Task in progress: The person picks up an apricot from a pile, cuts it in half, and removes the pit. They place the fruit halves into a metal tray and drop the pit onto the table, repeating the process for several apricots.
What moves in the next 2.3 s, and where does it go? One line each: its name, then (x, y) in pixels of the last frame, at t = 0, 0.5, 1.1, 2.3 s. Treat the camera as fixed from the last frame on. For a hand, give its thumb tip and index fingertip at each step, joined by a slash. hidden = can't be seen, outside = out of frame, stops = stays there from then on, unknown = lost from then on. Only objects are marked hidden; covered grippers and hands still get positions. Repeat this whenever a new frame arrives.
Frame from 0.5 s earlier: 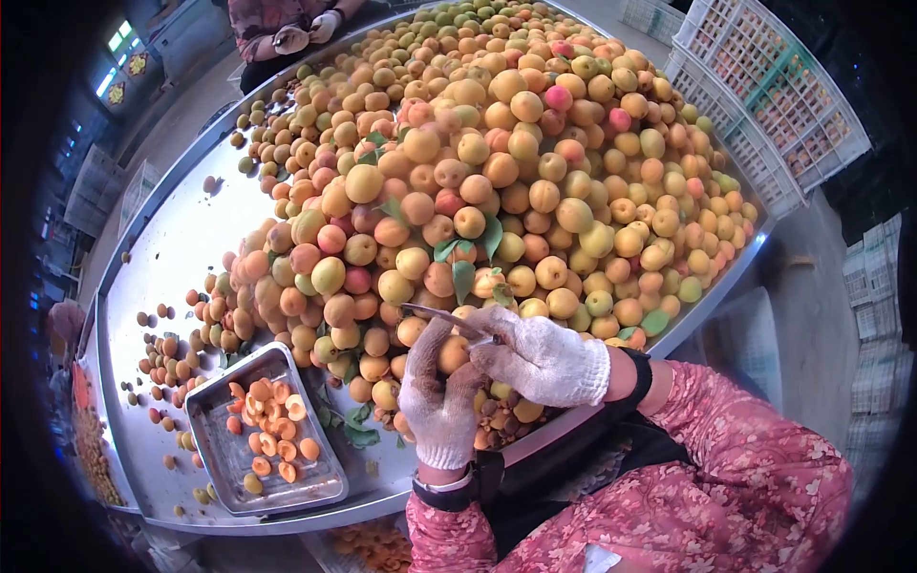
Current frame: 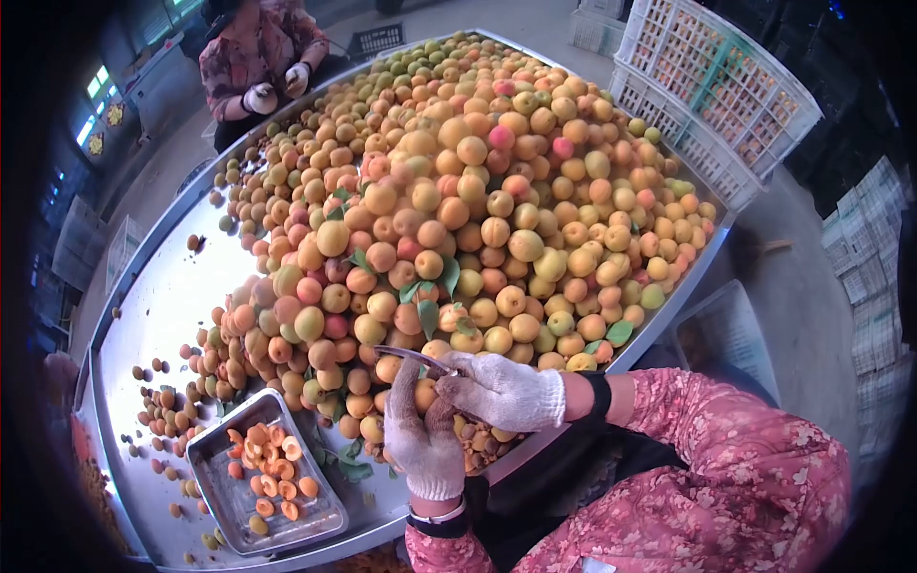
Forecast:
small metal knife: (418, 358) (420, 348) (408, 389) (406, 396)
orange apricot: (426, 394) (412, 393) (385, 388) (382, 390)
left hand: (446, 395)/(411, 367) (427, 392)/(394, 365) (381, 394)/(369, 363) (347, 399)/(379, 359)
right hand: (441, 388)/(435, 382) (443, 355)/(434, 385) (436, 417)/(427, 393) (416, 419)/(413, 382)

